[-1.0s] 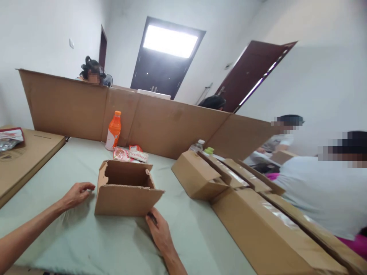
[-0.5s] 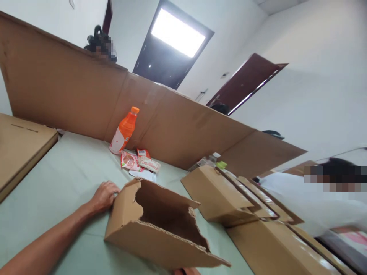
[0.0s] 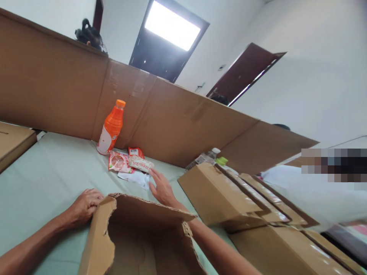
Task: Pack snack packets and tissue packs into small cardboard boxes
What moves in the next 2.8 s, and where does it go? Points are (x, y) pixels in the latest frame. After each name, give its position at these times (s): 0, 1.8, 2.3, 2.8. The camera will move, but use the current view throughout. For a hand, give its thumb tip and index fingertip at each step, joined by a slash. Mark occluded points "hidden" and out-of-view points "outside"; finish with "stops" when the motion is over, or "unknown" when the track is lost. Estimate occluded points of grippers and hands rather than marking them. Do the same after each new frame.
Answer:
small open cardboard box: (140, 241) (140, 241) (152, 262) (149, 261)
white snack packet with red border: (139, 162) outside outside hidden
right hand: (149, 182)/(146, 172) outside/(212, 266) outside outside

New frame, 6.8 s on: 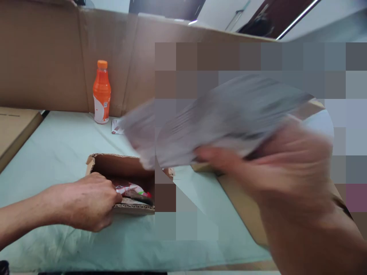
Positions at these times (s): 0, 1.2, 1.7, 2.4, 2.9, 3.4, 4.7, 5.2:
small open cardboard box: (126, 186) hidden hidden (133, 194) (126, 197) (125, 189) (215, 210) (308, 207)
white pouch with dark lettering: (215, 122) (126, 183) (126, 183) (126, 183) (126, 183) (126, 183) hidden hidden
white pouch with red marks: (118, 127) (124, 127) (142, 147) (121, 179) (126, 178) (126, 178) hidden hidden
right hand: (196, 149)/(210, 147) (123, 123)/(124, 120) (146, 147)/(149, 148) (141, 179)/(135, 183) (185, 179)/(169, 163) (153, 212)/(154, 181) (254, 231)/(243, 211) (328, 236)/(359, 221)

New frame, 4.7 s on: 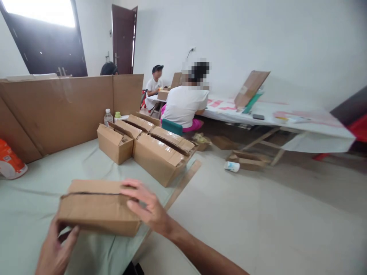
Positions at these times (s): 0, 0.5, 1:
small open cardboard box: (102, 206) (148, 166) (143, 167)
left hand: (76, 223)/(69, 213) (144, 208)/(135, 179) outside/(159, 244)
right hand: (129, 201)/(120, 192) (164, 173)/(165, 159) (152, 197)/(145, 186)

